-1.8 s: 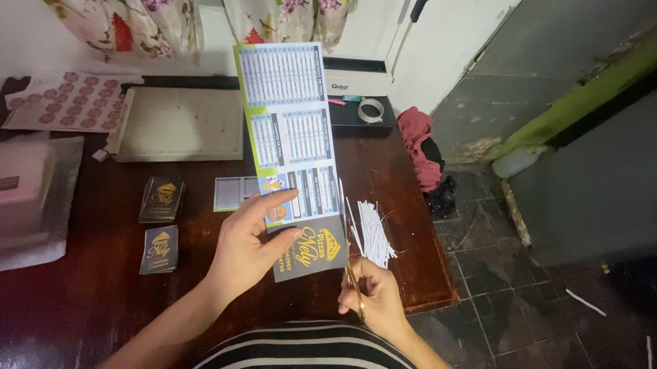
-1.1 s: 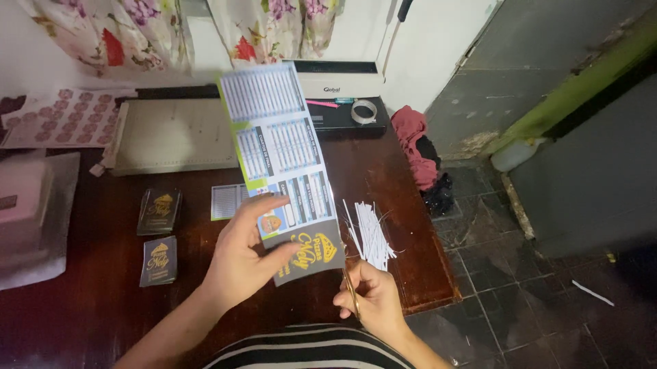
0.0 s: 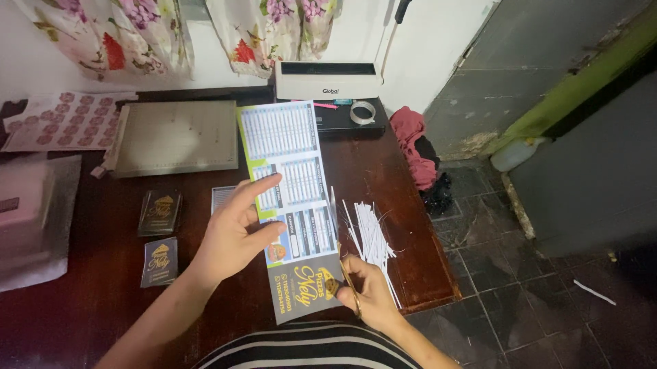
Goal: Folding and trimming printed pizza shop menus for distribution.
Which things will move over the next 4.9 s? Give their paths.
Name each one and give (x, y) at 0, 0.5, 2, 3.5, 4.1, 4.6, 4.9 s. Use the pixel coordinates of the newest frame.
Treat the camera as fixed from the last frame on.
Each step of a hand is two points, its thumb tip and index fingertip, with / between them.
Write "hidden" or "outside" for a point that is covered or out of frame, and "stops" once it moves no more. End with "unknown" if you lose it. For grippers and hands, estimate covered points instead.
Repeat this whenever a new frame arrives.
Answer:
printed pizza menu: (292, 205) (295, 204) (308, 214) (269, 201) (279, 211) (270, 209) (269, 195)
gold-handled scissors: (343, 264) (345, 265) (351, 261) (391, 259) (375, 260) (344, 261) (344, 261)
left hand: (281, 228)/(281, 180) (285, 230)/(285, 183) (293, 237)/(298, 192) (259, 224)/(255, 181) (265, 234)/(260, 189) (259, 232)/(258, 198) (265, 224)/(264, 191)
right hand: (340, 296)/(343, 286) (340, 294)/(344, 288) (339, 276)/(354, 272) (399, 281)/(404, 277) (337, 248)/(346, 213) (260, 247)/(274, 173) (264, 241)/(280, 178)

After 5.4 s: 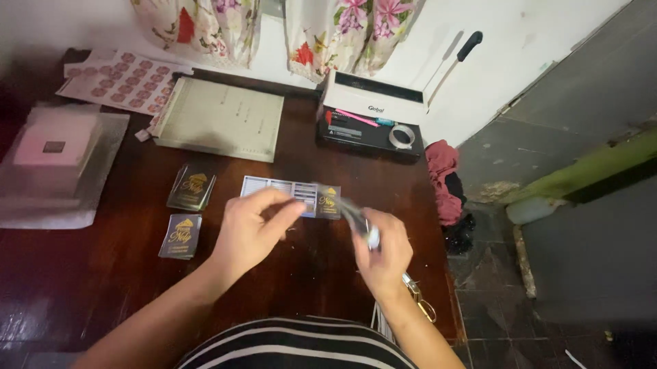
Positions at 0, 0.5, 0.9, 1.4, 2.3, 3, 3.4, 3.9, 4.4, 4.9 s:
printed pizza menu: (359, 221) (313, 209) (328, 224) (334, 253) (339, 255) stops
left hand: (300, 211)/(295, 204) (302, 204)/(300, 193) (303, 217)/(306, 194) (309, 232)/(313, 202) (306, 239)/(308, 222) (306, 241)/(310, 225) (306, 241)/(309, 222) stops
right hand: (353, 223)/(371, 206) (349, 251)/(363, 219) (353, 243)/(353, 230) (366, 249)/(364, 242) (381, 252)/(378, 244) (381, 250)/(376, 247) (381, 248)/(375, 247) (381, 247)/(378, 250) (387, 247)/(378, 253) (387, 243)/(381, 251)

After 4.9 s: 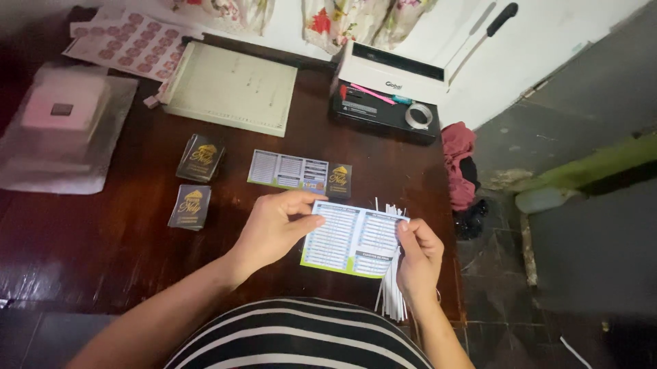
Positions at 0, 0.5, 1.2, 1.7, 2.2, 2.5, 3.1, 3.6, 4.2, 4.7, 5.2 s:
printed pizza menu: (353, 240) (345, 236) (336, 221) (341, 220) (342, 245) (344, 247) (349, 251) (339, 250) (332, 250) (324, 237) (358, 216)
left hand: (321, 220)/(324, 198) (315, 220)/(317, 200) (302, 211)/(300, 192) (305, 215)/(305, 199) (343, 227)/(338, 222) (318, 216)/(316, 211) (310, 218)/(304, 215) (314, 227)/(311, 223) (338, 229)/(333, 226) (323, 216)/(322, 212) (329, 243)/(335, 227)
right hand: (404, 225)/(397, 233) (385, 228)/(377, 240) (377, 232)/(369, 239) (383, 220)/(377, 219) (355, 227)/(359, 229) (356, 232)/(359, 233) (362, 239)/(364, 238) (350, 237)/(355, 239) (346, 231)/(351, 230) (371, 227)/(373, 223) (369, 217)/(369, 207)

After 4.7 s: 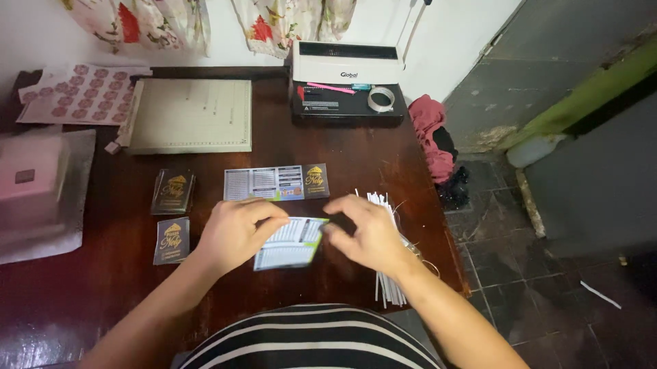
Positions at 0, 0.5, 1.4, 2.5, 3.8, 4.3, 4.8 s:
printed pizza menu: (291, 242) (324, 213) (306, 225) (309, 239) (312, 249) (308, 251) (304, 239)
left hand: (285, 221)/(284, 218) (300, 246)/(304, 229) (283, 219)/(300, 223) (296, 236)/(297, 232) (299, 240)/(297, 242) (293, 240)/(291, 240) (288, 232)/(286, 235)
right hand: (335, 222)/(336, 216) (336, 212)/(334, 202) (336, 245)/(309, 216) (323, 234)/(321, 227) (332, 231)/(331, 234) (334, 232)/(329, 238) (322, 242)/(319, 250)

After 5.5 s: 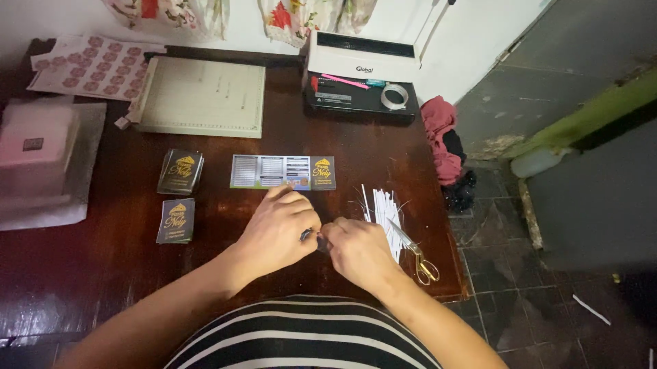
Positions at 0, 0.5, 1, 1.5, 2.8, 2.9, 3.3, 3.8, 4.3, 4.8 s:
printed pizza menu: (316, 238) (316, 242) (307, 247) (202, 183) (185, 225) stops
printed pizza menu: (282, 172) (282, 172) (282, 172) (282, 172) (282, 172) (282, 172) (286, 171) (289, 172) (284, 174) (302, 195)
left hand: (313, 237)/(309, 232) (266, 220)/(259, 218) (304, 235)/(297, 238) (184, 186)/(185, 183) (199, 256)/(194, 248) (191, 261)/(186, 254) (172, 283)/(166, 276) (173, 307)/(165, 302) (195, 271)/(191, 264) (315, 216)/(315, 207)
right hand: (332, 240)/(327, 234) (335, 244)/(337, 243) (314, 239)/(319, 234) (354, 228)/(355, 224) (307, 185)/(315, 183) (325, 185)/(330, 181) (334, 191)/(333, 187) (335, 192)/(334, 191) (333, 187)/(330, 183) (336, 245)/(343, 232)

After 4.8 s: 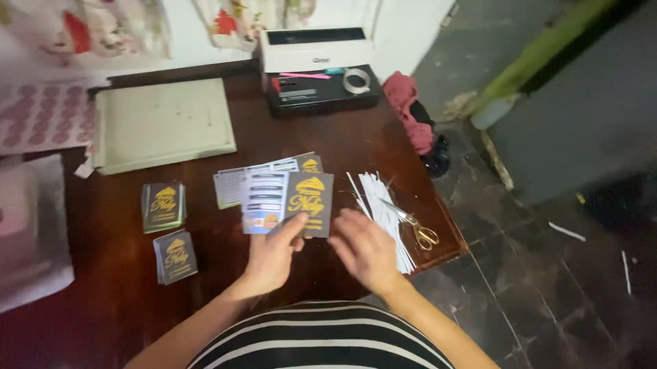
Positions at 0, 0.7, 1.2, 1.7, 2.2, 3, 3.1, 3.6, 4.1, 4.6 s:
gold-handled scissors: (410, 220) (399, 219) (392, 212) (339, 215) (339, 215) (337, 217) (337, 217) (332, 215) (323, 213) (354, 221)
printed pizza menu: (282, 203) (259, 183) (233, 171) (240, 162) (248, 165) (244, 169) (244, 169) (241, 173) (238, 172) (293, 193)
left hand: (301, 220)/(298, 211) (297, 199)/(288, 182) (283, 177)/(276, 160) (290, 164)/(289, 145) (295, 171)/(293, 151) (291, 173)/(289, 155) (291, 173)/(291, 155) (290, 175)/(285, 155) (286, 174)/(279, 153) (249, 228)/(244, 193)
right hand: (330, 243)/(334, 229) (418, 237)/(420, 232) (390, 238)/(391, 237) (348, 267)/(340, 246) (350, 267)/(341, 249) (345, 267)/(340, 250) (342, 266)/(341, 251) (332, 264)/(343, 256) (327, 257)/(342, 256) (363, 273)/(384, 258)

